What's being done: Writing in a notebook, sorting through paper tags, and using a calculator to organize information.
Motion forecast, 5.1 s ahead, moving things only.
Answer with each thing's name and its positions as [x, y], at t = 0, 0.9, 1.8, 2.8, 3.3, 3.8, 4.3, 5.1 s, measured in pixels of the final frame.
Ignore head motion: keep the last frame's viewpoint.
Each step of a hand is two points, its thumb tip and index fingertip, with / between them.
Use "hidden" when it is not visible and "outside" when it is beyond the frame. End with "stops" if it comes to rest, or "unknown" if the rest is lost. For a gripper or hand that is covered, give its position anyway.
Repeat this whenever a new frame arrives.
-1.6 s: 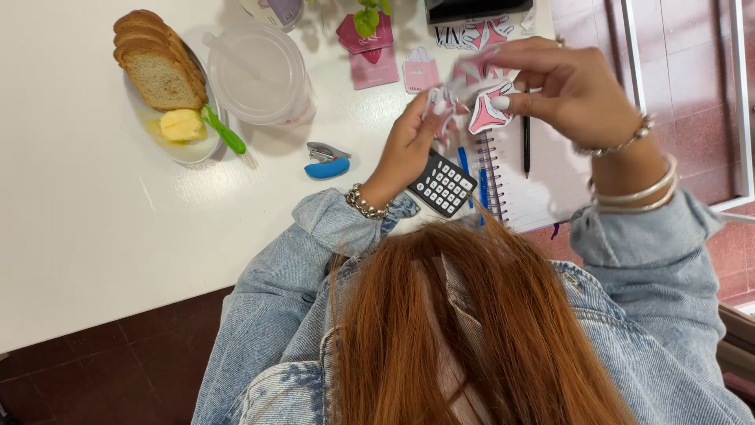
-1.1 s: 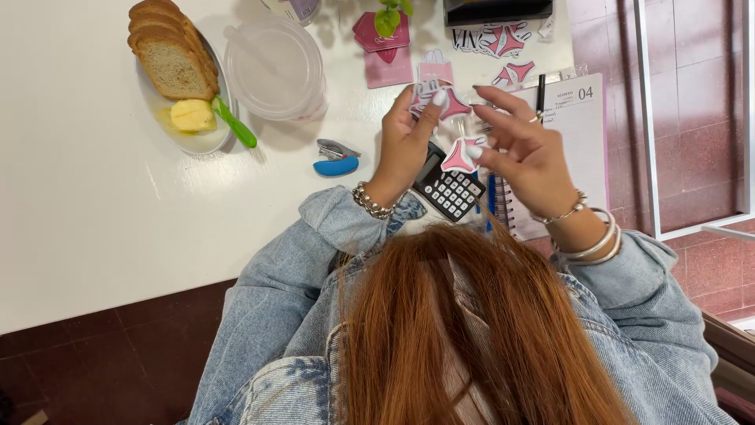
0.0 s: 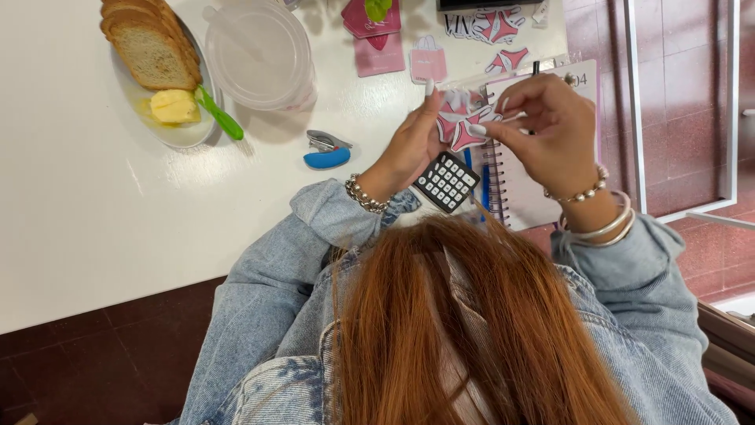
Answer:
stack of pink bikini stickers: [458, 116] [459, 114] [457, 111] [437, 100] [437, 103] [437, 102] [435, 94] [427, 98]
pink bikini sticker: [507, 60] [507, 60] [507, 60] [507, 60] [508, 59] [516, 46] hidden hidden
left hand: [434, 96]/[459, 91] [455, 104]/[468, 105] [452, 104]/[466, 104] [438, 97]/[449, 84] [435, 94]/[444, 86] [436, 92]/[445, 87] [447, 100]/[444, 85] [434, 93]/[433, 66]
right hand: [480, 125]/[507, 107] [497, 45]/[514, 7] [497, 50]/[514, 5] [506, 67]/[514, 49] [514, 65]/[517, 34] [530, 44]/[529, 34] [442, 128]/[459, 109] [508, 53]/[492, 11]

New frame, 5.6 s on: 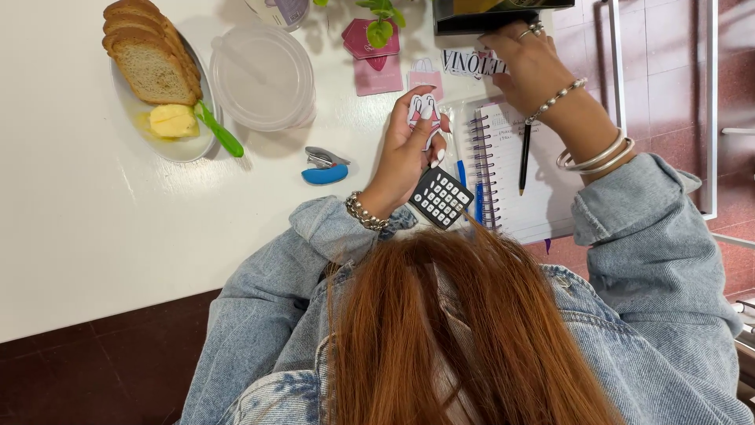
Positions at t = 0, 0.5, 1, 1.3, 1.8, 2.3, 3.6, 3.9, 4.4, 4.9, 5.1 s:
stack of pink bikini stickers: [423, 118] [427, 124] [433, 125] [455, 152] [454, 149] [477, 134] [472, 138] [475, 146] [463, 134] [463, 129] [454, 101]
pink bikini sticker: hidden hidden hidden hidden [514, 142] [587, 117] [522, 147] [519, 147] [514, 148] stops
stack of LETONIA stickers: [475, 63] [501, 57] [512, 166] [509, 170] [503, 161] [527, 149] [515, 139] stops
left hand: [430, 115]/[431, 93] [433, 118]/[437, 100] [449, 131]/[445, 107] [472, 162]/[472, 132] [472, 159]/[472, 130] [491, 148]/[491, 122] [454, 119]/[483, 119] [466, 138]/[474, 118] [467, 141]/[469, 107] [461, 139]/[460, 90] [444, 115]/[416, 67]
right hand: [501, 80]/[483, 40] [503, 87]/[508, 57] [518, 179]/[512, 150] [507, 180]/[507, 159] [535, 150]/[529, 136] [612, 120]/[613, 115] [543, 144]/[550, 132] [481, 136]/[498, 130] [460, 165]/[474, 115] [476, 121]/[476, 110] [472, 82]/[473, 65]

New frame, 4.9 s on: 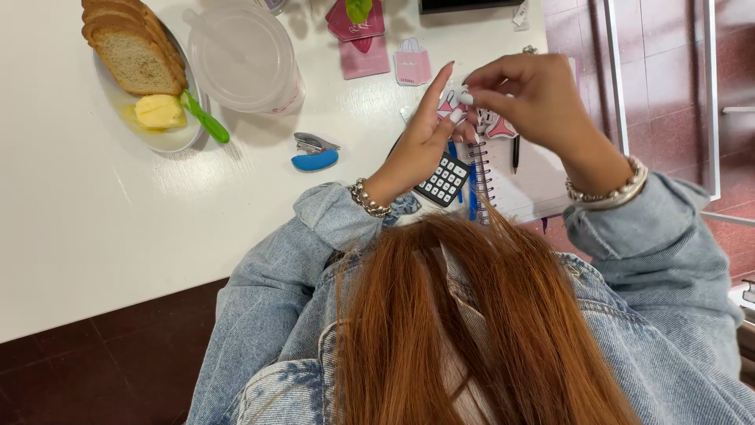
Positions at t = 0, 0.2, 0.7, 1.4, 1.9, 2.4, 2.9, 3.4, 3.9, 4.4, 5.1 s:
stack of pink bikini stickers: [454, 104] [445, 76] [449, 56] stops
pink bikini sticker: [500, 125] [500, 125] [500, 125] [500, 125] [498, 136] [492, 120] [484, 121] [486, 113] [483, 113] [456, 50] [445, 52]
left hand: [454, 116]/[450, 65] [435, 90]/[405, 42] [390, 64]/[392, 46] [412, 74]/[413, 62] [468, 135]/[481, 120] [474, 129]/[490, 146] [466, 134]/[480, 133] [469, 129]/[482, 125] [471, 131]/[480, 126] [472, 123]/[478, 148] [477, 127]/[478, 152]
right hand: [467, 96]/[467, 84] [463, 57]/[462, 39] [460, 36]/[456, 26] [505, 137]/[521, 91] [510, 137]/[523, 108] [506, 108]/[520, 95] [496, 98]/[508, 88] [502, 94]/[511, 91] [494, 95]/[505, 68] [471, 29]/[473, 27] [459, 29]/[449, 26]

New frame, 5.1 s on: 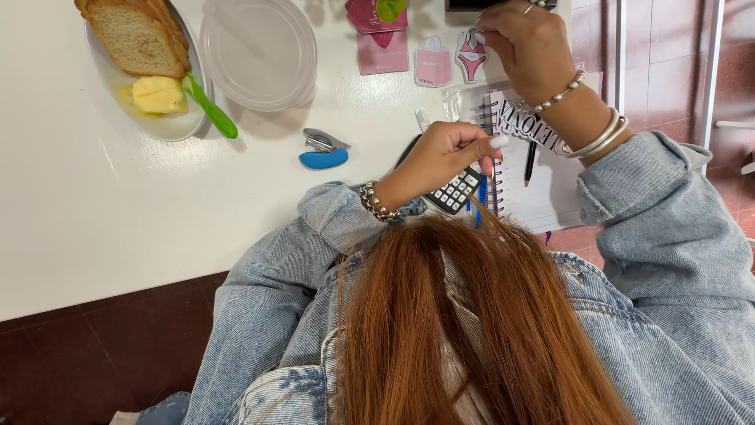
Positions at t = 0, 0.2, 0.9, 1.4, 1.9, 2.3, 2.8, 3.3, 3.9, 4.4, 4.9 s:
stack of LETONIA stickers: [527, 126] [527, 126] [527, 126] [521, 129] [487, 149] [494, 155] [490, 154] [492, 155] [479, 151] [490, 159] [503, 147]
LETONIA sticker: hidden hidden hidden hidden hidden hidden hidden [535, 165] [549, 148] stops
left hand: [504, 142]/[500, 165] [503, 142]/[498, 165] [498, 142]/[494, 163] [501, 137]/[498, 158] [484, 125]/[512, 124] [498, 141]/[493, 150] [501, 138]/[492, 147] [504, 139]/[517, 141] [491, 122]/[506, 124] [486, 124]/[504, 122] [489, 129]/[502, 129]
right hand: [489, 30]/[479, 26] [480, 61]/[481, 25] [516, 79]/[519, 57] [524, 139]/[526, 116] [485, 153]/[503, 126] [513, 144]/[519, 121] [509, 150]/[513, 123] [549, 124]/[558, 128] [553, 119]/[560, 108] [464, 191]/[503, 123] [472, 186]/[534, 114]

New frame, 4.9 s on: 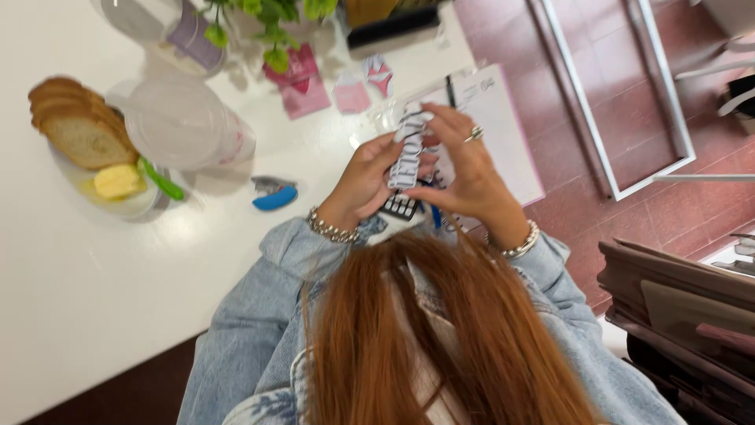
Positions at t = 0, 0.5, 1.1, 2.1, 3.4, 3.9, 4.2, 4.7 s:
stack of LETONIA stickers: [407, 151] [402, 153] [405, 159] [397, 146] [396, 151] [393, 146] stops
LETONIA sticker: hidden hidden hidden hidden hidden [441, 159] [448, 154] [488, 144]
left hand: [404, 139]/[419, 137] [407, 143]/[423, 129] [415, 149]/[422, 132] [402, 137]/[411, 120] [408, 145]/[417, 126] [404, 136]/[412, 124] stops
right hand: [398, 192]/[423, 117] [415, 198]/[450, 113] [438, 132]/[461, 117] [408, 187]/[420, 105] [435, 144]/[460, 110] [454, 113]/[462, 106] [468, 146]/[489, 107] [495, 136]/[499, 116]

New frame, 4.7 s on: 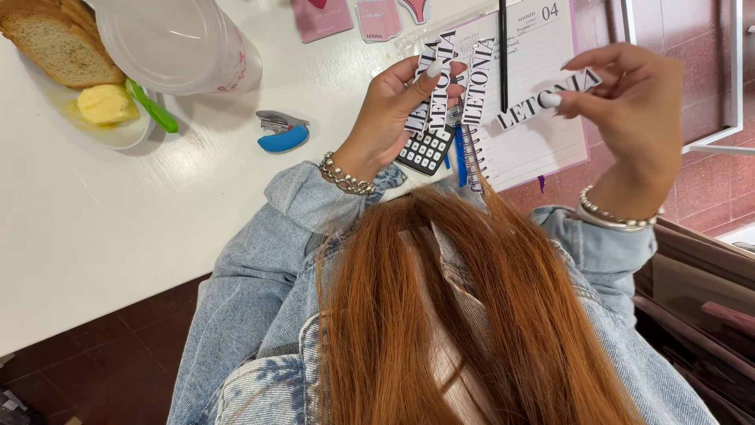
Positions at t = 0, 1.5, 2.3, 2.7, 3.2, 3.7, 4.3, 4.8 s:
stack of LETONIA stickers: [433, 85] [423, 93] [433, 89] [435, 97] [431, 86] [430, 84] [442, 94] [425, 113]
LETONIA sticker: [549, 98] [489, 76] [469, 85] [469, 85] [469, 85] hidden hidden hidden
LETONIA sticker: hidden hidden hidden [444, 134] [443, 167] [493, 78] [482, 80] [489, 56]
left hand: [437, 75]/[448, 62] [428, 68]/[446, 63] [437, 84]/[444, 54] [438, 87]/[444, 59] [433, 76]/[436, 48] [432, 69]/[435, 43] [440, 77]/[446, 54] [423, 73]/[437, 57]
right hand: [552, 88]/[561, 62] [509, 30]/[511, 16] [462, 61]/[458, 42] [458, 76]/[470, 69] [470, 145]/[450, 132] [491, 80]/[498, 81] [497, 88]/[492, 64] [455, 102]/[462, 63]

